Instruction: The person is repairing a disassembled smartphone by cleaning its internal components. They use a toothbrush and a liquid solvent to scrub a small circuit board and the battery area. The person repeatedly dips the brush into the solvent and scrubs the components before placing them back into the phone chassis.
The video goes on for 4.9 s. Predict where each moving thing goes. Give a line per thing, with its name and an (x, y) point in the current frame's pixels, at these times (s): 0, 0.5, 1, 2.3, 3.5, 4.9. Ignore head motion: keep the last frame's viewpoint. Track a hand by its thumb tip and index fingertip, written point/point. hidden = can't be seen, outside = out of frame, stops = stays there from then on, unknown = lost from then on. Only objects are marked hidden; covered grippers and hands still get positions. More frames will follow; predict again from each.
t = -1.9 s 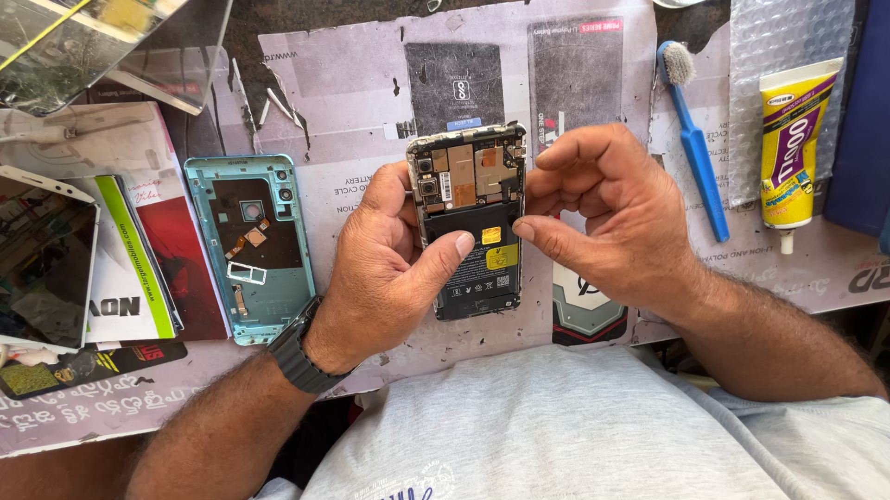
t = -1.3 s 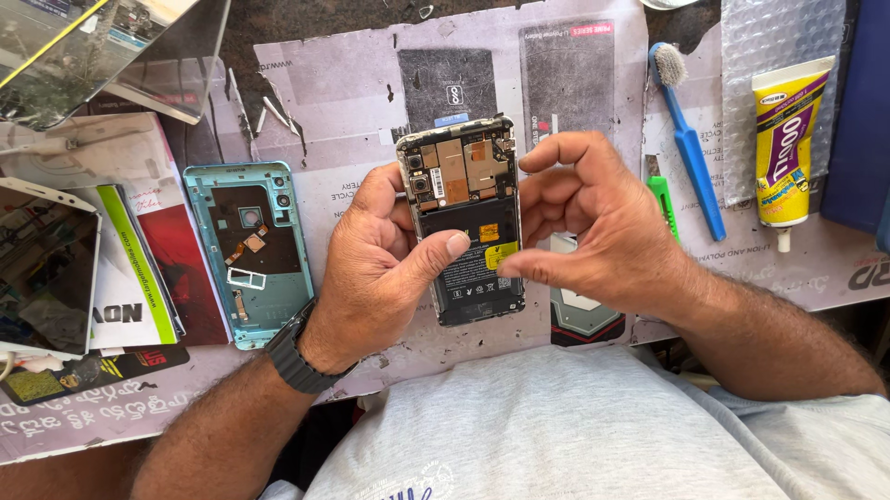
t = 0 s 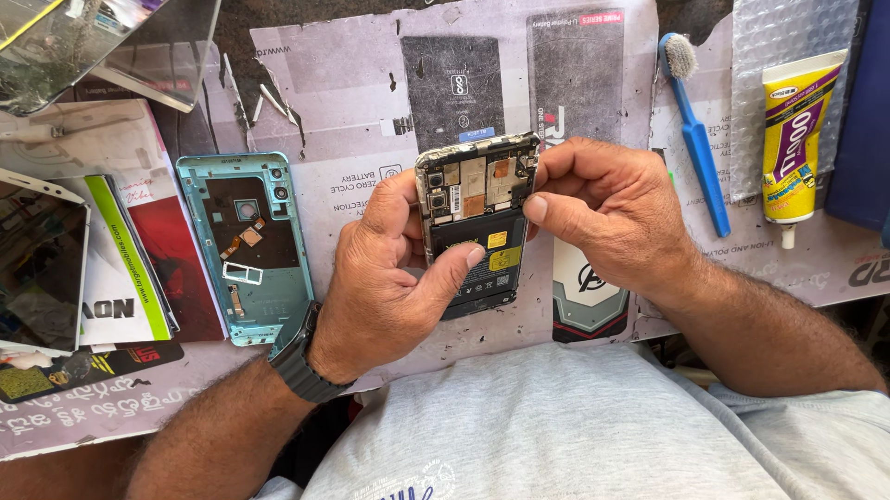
opened smartphone chassis with battery: (476, 226) (477, 228) (477, 230) (480, 233) (473, 234) (479, 264)
left hand: (471, 251)/(446, 176) (471, 253)/(449, 176) (473, 255)/(447, 174) (472, 257)/(449, 175) (465, 253)/(445, 173) (468, 286)/(453, 209)
right hand: (536, 206)/(520, 189) (533, 208)/(521, 192) (533, 209)/(522, 193) (534, 213)/(525, 195) (533, 217)/(514, 190) (511, 276)/(505, 253)

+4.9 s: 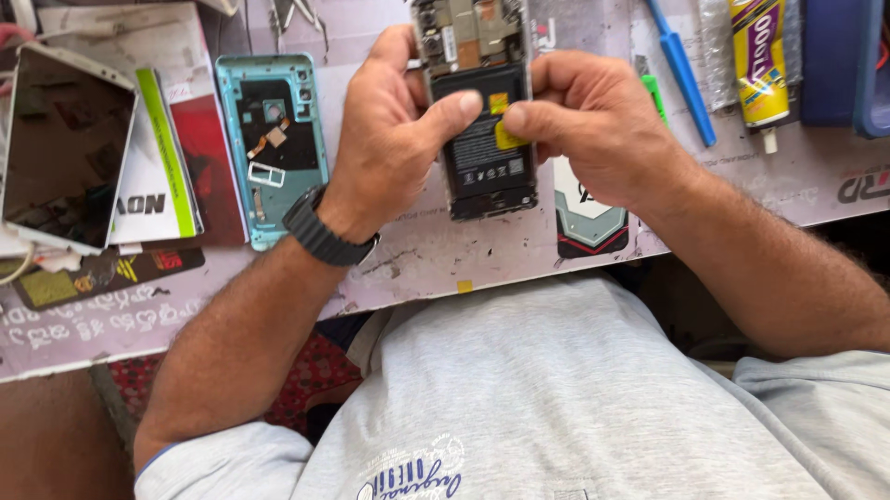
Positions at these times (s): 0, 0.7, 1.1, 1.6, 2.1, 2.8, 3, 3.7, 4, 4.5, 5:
opened smartphone chassis with battery: (481, 100) (491, 75) (496, 100) (484, 100) (487, 83) (489, 104) stops
left hand: (471, 98)/(456, 38) (490, 126)/(478, 58) (477, 92)/(478, 68) (462, 92)/(467, 66) (490, 127)/(476, 60) (478, 90)/(492, 58) (480, 91)/(491, 59) (480, 94)/(482, 70) (487, 87)/(484, 74) (483, 103)/(474, 94) (480, 86)/(468, 91)
right hand: (510, 114)/(505, 106) (515, 129)/(500, 91) (514, 82)/(494, 83) (508, 112)/(487, 81) (506, 149)/(487, 77) (514, 97)/(505, 64) (539, 57)/(513, 45) (532, 68)/(515, 41) (535, 70)/(522, 48) (538, 64)/(516, 42) (517, 82)/(495, 53)

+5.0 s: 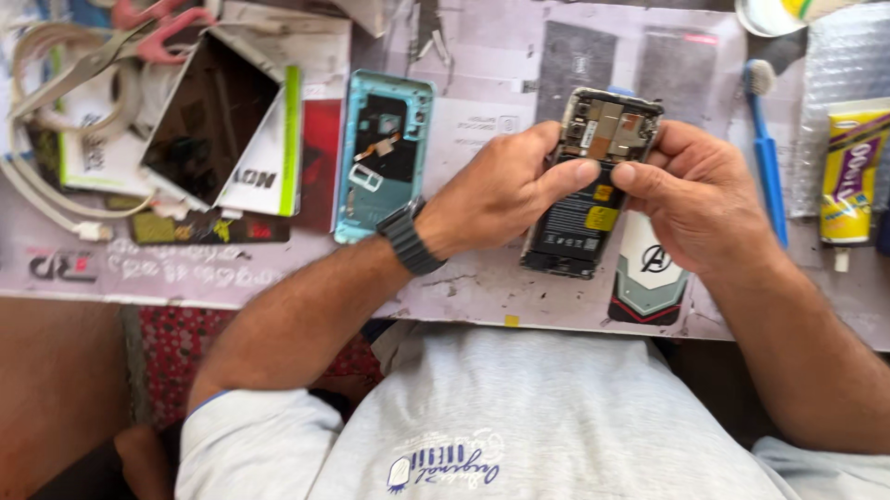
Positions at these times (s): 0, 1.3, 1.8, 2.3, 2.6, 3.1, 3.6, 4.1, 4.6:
opened smartphone chassis with battery: (590, 182) (571, 217) stops
small fingerprint sensor with flex cable: (381, 147) (381, 147) (381, 147) (396, 141) (397, 146) (499, 184) (615, 186) (616, 151) (627, 127)
left hand: (596, 165)/(576, 163) (372, 139)/(371, 121) (373, 141)/(367, 116) (361, 147)/(362, 113) (360, 146)/(363, 121) (488, 215)/(485, 182) (596, 176)/(597, 175) (565, 113)/(590, 131) (572, 147)/(578, 133)
right hand: (628, 169)/(610, 138) (590, 204)/(637, 127) (428, 152)/(420, 130) (408, 130)/(412, 124) (414, 127)/(414, 122) (513, 183)/(521, 175) (618, 202)/(618, 137) (642, 152)/(634, 143) (639, 142)/(634, 112)

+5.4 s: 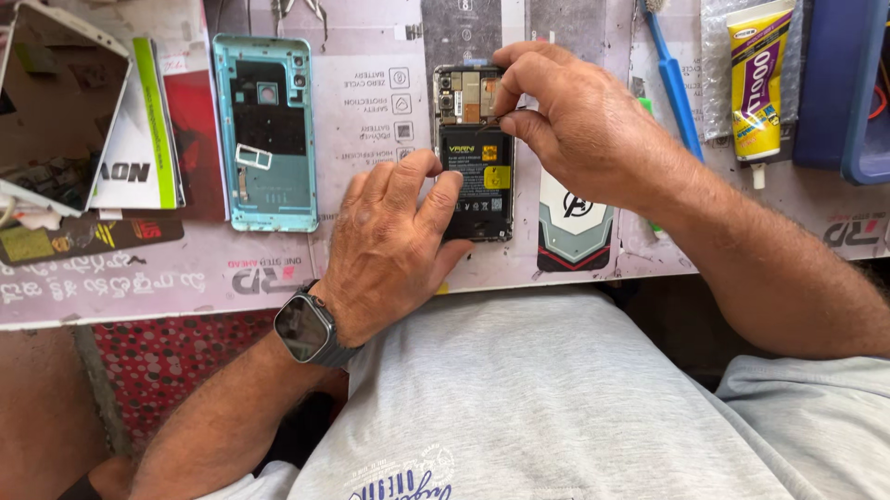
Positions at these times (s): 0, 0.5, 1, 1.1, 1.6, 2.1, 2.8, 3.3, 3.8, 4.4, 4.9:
opened smartphone chassis with battery: (474, 153) (490, 156) (489, 160) (489, 162) (485, 165) (493, 161) (497, 162) (497, 162) (496, 164) (498, 157) (502, 154)
small fingerprint sensor with flex cable: (502, 119) (512, 96) (517, 93) (516, 93) (503, 116) (503, 125) (496, 129) (494, 133) (490, 131) (490, 115) (492, 116)
left hand: (462, 251)/(455, 174) (466, 257)/(468, 193) (474, 178)/(445, 127) (471, 164)/(439, 97) (475, 145)/(460, 92) (456, 144)/(463, 92) (459, 143)/(468, 91) (455, 131)/(470, 97) (460, 133)/(468, 103) (462, 128)/(470, 91) (456, 135)/(473, 90)
right hand: (510, 125)/(511, 108) (519, 99)/(518, 93) (522, 94)/(520, 92) (519, 96)/(519, 90) (524, 115)/(518, 96) (518, 121)/(518, 96) (510, 122)/(525, 81) (508, 125)/(526, 82) (506, 122)/(526, 77) (491, 127)/(517, 29) (494, 121)/(508, 31)

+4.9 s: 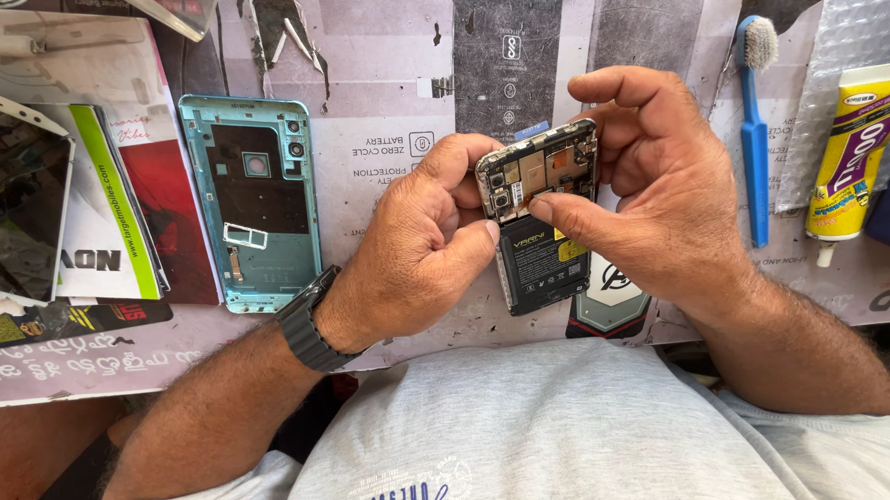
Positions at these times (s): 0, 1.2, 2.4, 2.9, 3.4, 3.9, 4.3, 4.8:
left hand: (491, 227)/(517, 166) (481, 227)/(512, 173) (496, 220)/(510, 180) (491, 219)/(500, 181) (490, 215)/(501, 172) (489, 219)/(497, 174) (491, 217)/(499, 173) (487, 228)/(516, 175)
right hand: (540, 206)/(577, 89) (525, 207)/(572, 104) (533, 222)/(565, 106) (522, 218)/(559, 109) (534, 213)/(588, 105) (531, 204)/(580, 90) (525, 221)/(573, 91) (530, 215)/(579, 81)

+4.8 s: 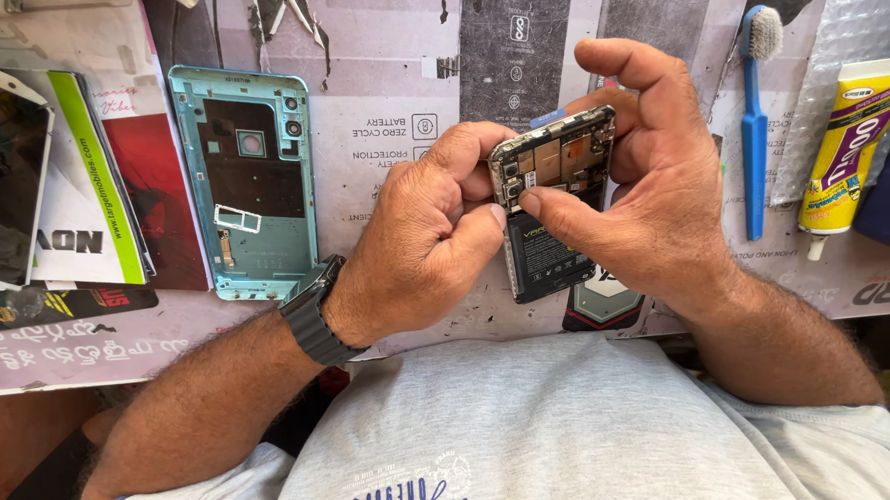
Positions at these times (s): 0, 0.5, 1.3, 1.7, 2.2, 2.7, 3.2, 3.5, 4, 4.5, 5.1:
opened smartphone chassis with battery: (552, 203) (549, 202) (537, 200) stops
small fingerprint sensor with flex cable: (536, 191) (541, 190) (538, 192) (539, 193) (539, 187) (554, 178) (547, 180) stops
left hand: (492, 209)/(523, 154) (502, 204)/(516, 167) (498, 192)/(509, 154) (494, 195)/(504, 151) (495, 196)/(506, 156) (480, 189)/(505, 133) (482, 190)/(507, 135) (496, 192)/(505, 135) (483, 185)/(503, 137) (495, 185)/(501, 130) (494, 185)/(503, 133)
right hand: (536, 198)/(590, 57) (537, 198)/(590, 65) (551, 198)/(600, 117) (540, 212)/(563, 163) (539, 204)/(549, 170) (555, 190)/(562, 163) (550, 191)/(564, 144) (547, 186)/(566, 139) stops

